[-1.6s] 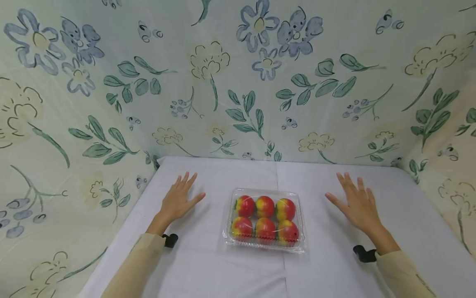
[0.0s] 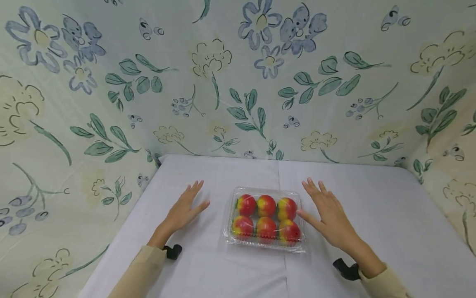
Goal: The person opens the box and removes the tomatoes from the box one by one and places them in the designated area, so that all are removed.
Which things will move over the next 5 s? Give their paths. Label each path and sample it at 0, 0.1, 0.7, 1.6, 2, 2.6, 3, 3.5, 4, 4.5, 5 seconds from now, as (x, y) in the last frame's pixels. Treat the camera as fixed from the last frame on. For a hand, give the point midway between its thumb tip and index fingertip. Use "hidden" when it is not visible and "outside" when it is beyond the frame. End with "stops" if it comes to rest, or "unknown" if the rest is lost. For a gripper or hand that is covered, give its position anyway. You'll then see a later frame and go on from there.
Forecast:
left hand: (208, 192) (209, 194) (217, 201) (224, 213) (224, 217) (227, 224) (227, 229) (228, 234) stops
right hand: (305, 198) (301, 201) (291, 209) (278, 220) (272, 225) (268, 232) (263, 235) stops

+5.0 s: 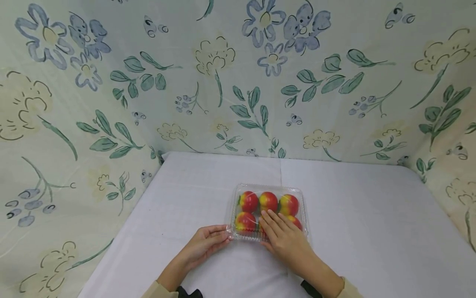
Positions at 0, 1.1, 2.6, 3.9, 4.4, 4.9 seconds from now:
right hand: (264, 232) (264, 232) (264, 232) (265, 226) (267, 225) (274, 215)

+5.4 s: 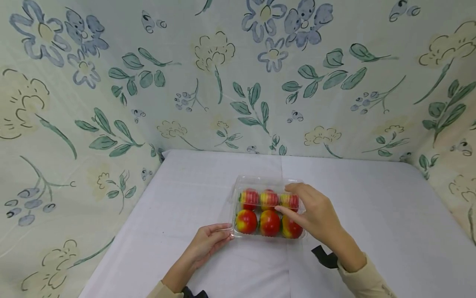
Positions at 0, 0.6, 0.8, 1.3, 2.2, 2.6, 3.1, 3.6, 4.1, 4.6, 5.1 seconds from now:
clear plastic clamshell box: (269, 208) (269, 206) (270, 205) (269, 204) (270, 201) (270, 201) (270, 200) (270, 198) (270, 197) stops
right hand: (285, 201) (297, 187) (302, 181) (310, 174) (315, 173) (316, 173) (315, 174) (314, 170) (313, 168) (310, 163) (308, 161)

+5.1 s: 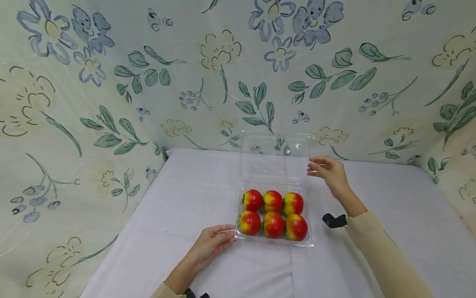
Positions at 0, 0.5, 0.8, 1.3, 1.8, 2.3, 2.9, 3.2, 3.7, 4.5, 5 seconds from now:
right hand: (314, 162) (313, 161) (313, 160) (312, 160) (311, 162) (310, 164) (309, 166) (308, 168) (308, 170) (308, 170) (315, 166)

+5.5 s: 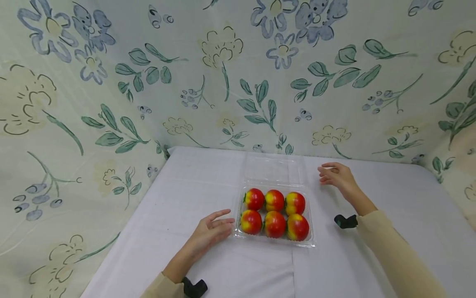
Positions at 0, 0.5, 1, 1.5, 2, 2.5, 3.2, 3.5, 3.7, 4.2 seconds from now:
left hand: (233, 218) (232, 204) (237, 199) (239, 198) (242, 198) stops
right hand: (325, 167) (330, 169) (330, 175) (324, 187) (316, 199) (308, 211) (302, 219) (301, 221) (301, 222) (300, 225)

